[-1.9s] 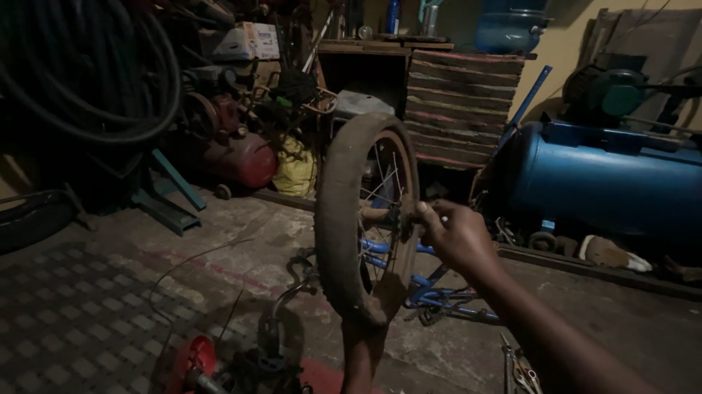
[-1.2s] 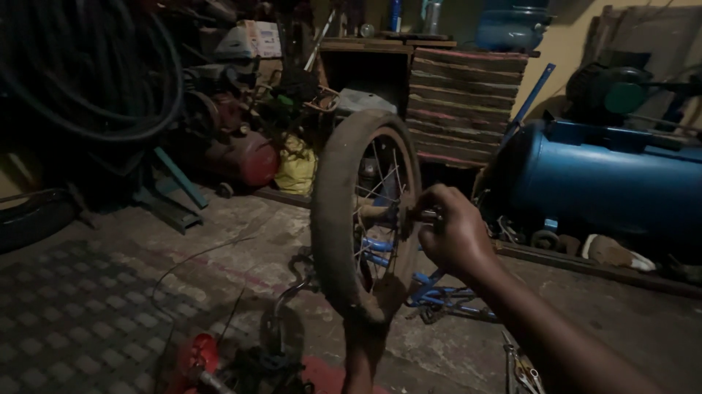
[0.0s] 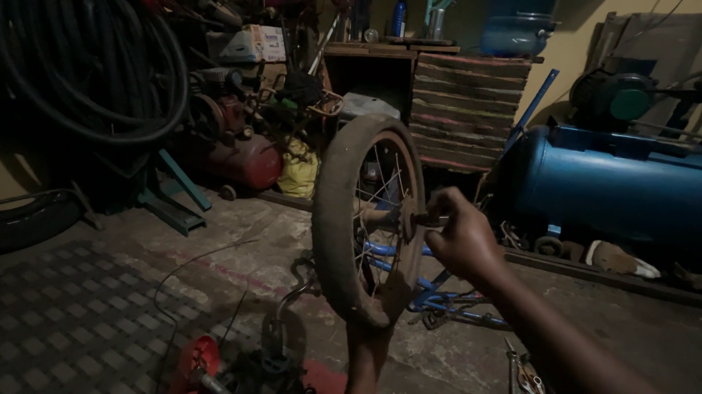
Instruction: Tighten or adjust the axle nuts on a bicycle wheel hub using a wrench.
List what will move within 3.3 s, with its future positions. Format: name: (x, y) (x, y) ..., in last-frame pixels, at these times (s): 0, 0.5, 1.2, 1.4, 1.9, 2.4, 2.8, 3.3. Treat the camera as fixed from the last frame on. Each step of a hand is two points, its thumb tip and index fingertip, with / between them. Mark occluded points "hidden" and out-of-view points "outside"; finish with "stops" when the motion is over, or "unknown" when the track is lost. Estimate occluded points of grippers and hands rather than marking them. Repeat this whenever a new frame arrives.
silver open-end wrench: hidden hidden hidden hidden hidden hidden (463, 301) (481, 303)
left hand: (366, 305)/(372, 290) (381, 314)/(370, 299) (399, 312)/(387, 304) (398, 310)/(385, 299) (394, 349)/(385, 335) (381, 366)/(376, 348) (365, 317)/(362, 300) (368, 325)/(366, 312)
right hand: (426, 225)/(432, 208) (419, 216)/(427, 217) (421, 223)/(421, 217) (422, 212)/(426, 215) (425, 229)/(430, 206) (425, 213)/(429, 212) (461, 209)/(446, 232) (441, 225)/(449, 223)

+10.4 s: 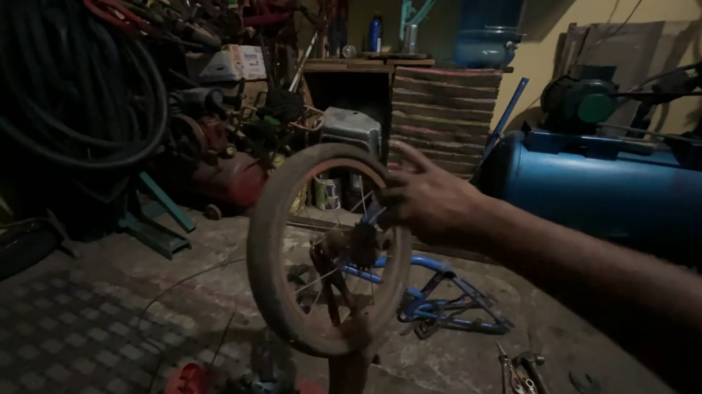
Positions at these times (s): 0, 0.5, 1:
silver open-end wrench: (378, 213) (413, 233) (380, 241)
right hand: (396, 213)/(385, 208) (410, 243)/(400, 249) (386, 248)/(377, 250)

